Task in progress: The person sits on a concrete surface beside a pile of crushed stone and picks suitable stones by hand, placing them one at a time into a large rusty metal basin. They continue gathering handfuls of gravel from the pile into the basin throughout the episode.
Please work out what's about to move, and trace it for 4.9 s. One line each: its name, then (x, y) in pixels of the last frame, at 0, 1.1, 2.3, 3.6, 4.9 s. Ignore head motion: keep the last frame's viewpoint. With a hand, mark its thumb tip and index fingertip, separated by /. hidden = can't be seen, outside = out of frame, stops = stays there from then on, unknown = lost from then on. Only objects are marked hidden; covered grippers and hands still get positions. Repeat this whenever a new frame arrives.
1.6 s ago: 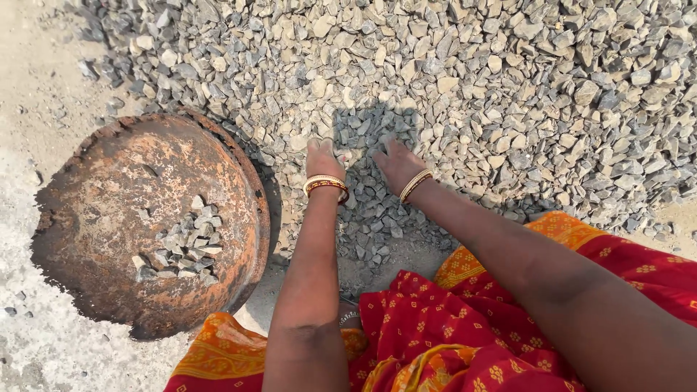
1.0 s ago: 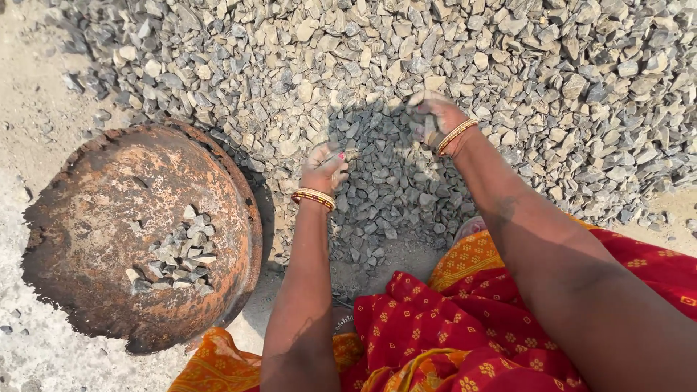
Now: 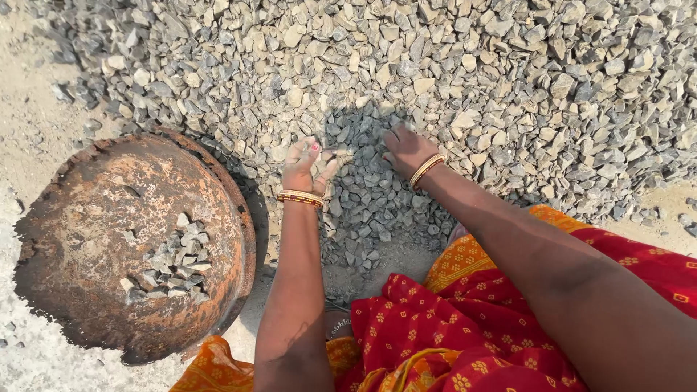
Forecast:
left hand: (316, 149)/(312, 140) (371, 163)/(363, 144) (158, 180)/(131, 179) (323, 158)/(326, 150) (336, 174)/(329, 155)
right hand: (384, 158)/(384, 135) (388, 130)/(395, 118) (262, 205)/(244, 178) (392, 137)/(391, 137) (369, 159)/(363, 144)

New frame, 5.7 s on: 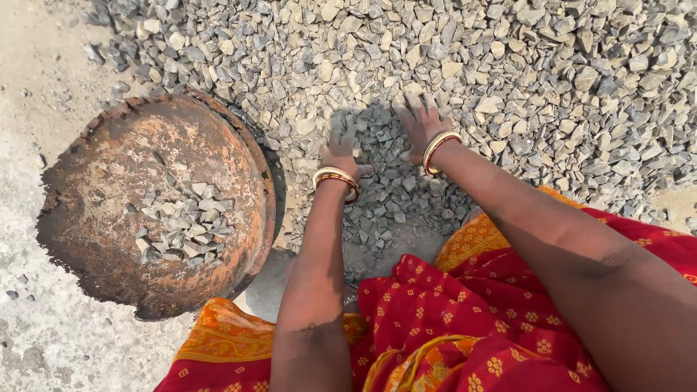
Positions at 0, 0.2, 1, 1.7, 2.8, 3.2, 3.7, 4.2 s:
handful of crushed stones: hidden hidden (341, 147) hidden (323, 141) (326, 150) (330, 160) hidden
handful of crushed stones: hidden hidden hidden hidden (489, 90) (470, 95) (442, 102) hidden
left hand: (369, 164)/(347, 118) (377, 159)/(361, 105) (343, 140)/(342, 134) (369, 155)/(366, 145) (326, 122)/(326, 116) (363, 177)/(354, 161) (343, 150)/(339, 144) (382, 165)/(378, 154)
right hand: (400, 160)/(394, 103) (396, 164)/(388, 99) (411, 117)/(406, 114) (415, 122)/(418, 110) (483, 105)/(488, 88) (468, 119)/(485, 93) (444, 80)/(433, 83) (401, 146)/(402, 124)

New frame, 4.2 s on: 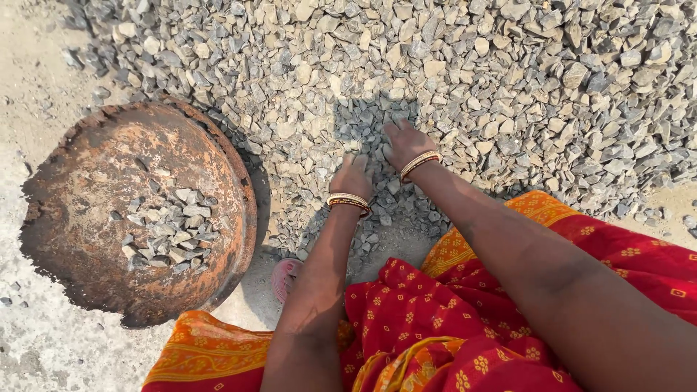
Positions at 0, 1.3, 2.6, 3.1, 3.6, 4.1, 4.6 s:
left hand: (368, 169)/(365, 158) (344, 177)/(329, 161) (330, 171)/(325, 159) (353, 182)/(351, 176) (324, 158)/(328, 155) (356, 180)/(358, 166) (357, 172)/(357, 172)
right hand: (386, 152)/(388, 129) (379, 165)/(381, 138) (376, 177)/(380, 158) (380, 159)/(384, 143) (372, 175)/(376, 156) (380, 175)/(378, 158) (387, 171)/(388, 159)

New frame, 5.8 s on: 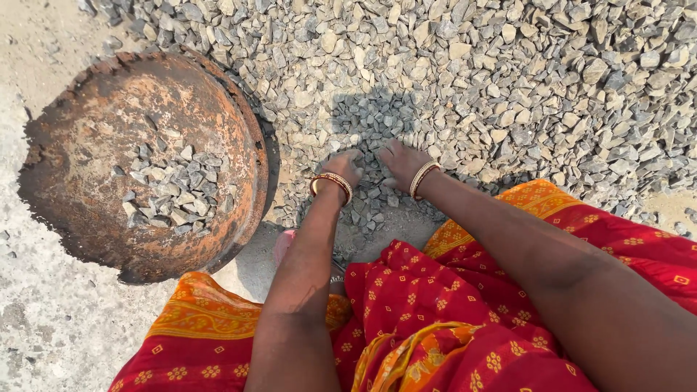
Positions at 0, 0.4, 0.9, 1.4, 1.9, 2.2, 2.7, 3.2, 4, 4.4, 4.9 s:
handful of crushed stones: hidden hidden hidden hidden hidden (330, 147) hidden hidden (349, 139) (353, 140) (355, 134)
handful of crushed stones: hidden hidden (429, 114) (432, 112) (436, 109) (463, 79) hidden hidden hidden hidden hidden
left hand: (361, 163)/(360, 158) (361, 167)/(354, 157) (361, 169)/(356, 163) (309, 102)/(309, 101) (329, 128)/(321, 126) (329, 126)/(329, 121) (389, 129)/(392, 121) (376, 148)/(360, 130) (348, 117)/(350, 116) (353, 122)/(353, 119) (349, 113)/(349, 111)
right hand: (389, 183)/(388, 158) (395, 169)/(386, 145) (417, 102)/(417, 100) (412, 123)/(427, 102) (425, 90)/(425, 94) (466, 51)/(452, 65) (424, 143)/(431, 116) (416, 130)/(428, 114) (462, 66)/(471, 43) (436, 73)/(458, 42) (426, 96)/(447, 76)

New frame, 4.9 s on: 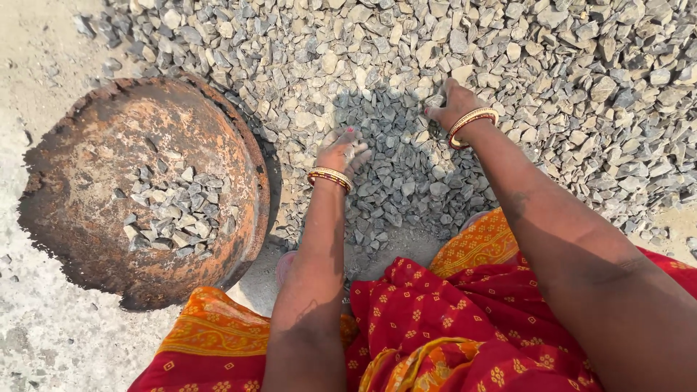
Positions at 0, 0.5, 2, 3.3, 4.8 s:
handful of crushed stones: hidden hidden (330, 126) (301, 135) (312, 157)
left hand: (347, 131)/(347, 128) (99, 89)/(98, 96) (320, 107)/(323, 100) (301, 122)/(297, 115) (321, 153)/(309, 145)
right hand: (423, 113)/(444, 93) (248, 160)/(228, 112) (451, 104)/(453, 78) (408, 144)/(421, 117) (398, 134)/(417, 109)

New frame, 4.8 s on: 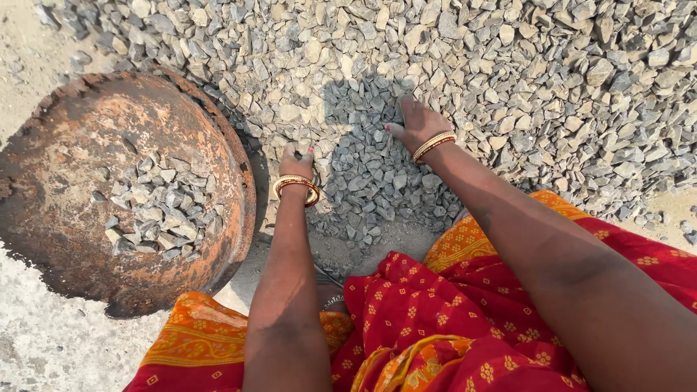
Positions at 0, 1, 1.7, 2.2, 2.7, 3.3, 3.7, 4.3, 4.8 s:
handful of crushed stones: (300, 155) (308, 142) (320, 144) (330, 145) (323, 151) hidden hidden hidden (314, 144)
left hand: (308, 150)/(296, 142) (321, 146)/(315, 138) (332, 153)/(316, 139) (339, 147)/(327, 138) (331, 146)/(321, 133) (320, 95)/(321, 75) (339, 142)/(348, 120) (342, 152)/(336, 132) (307, 124)/(304, 114)
right hand: (387, 129)/(406, 101) (394, 114)/(403, 107) (410, 88)/(404, 96) (390, 127)/(407, 108) (390, 133)/(403, 112) (387, 135)/(401, 106) (387, 140)/(401, 109) (388, 146)/(405, 123) (423, 87)/(407, 84)

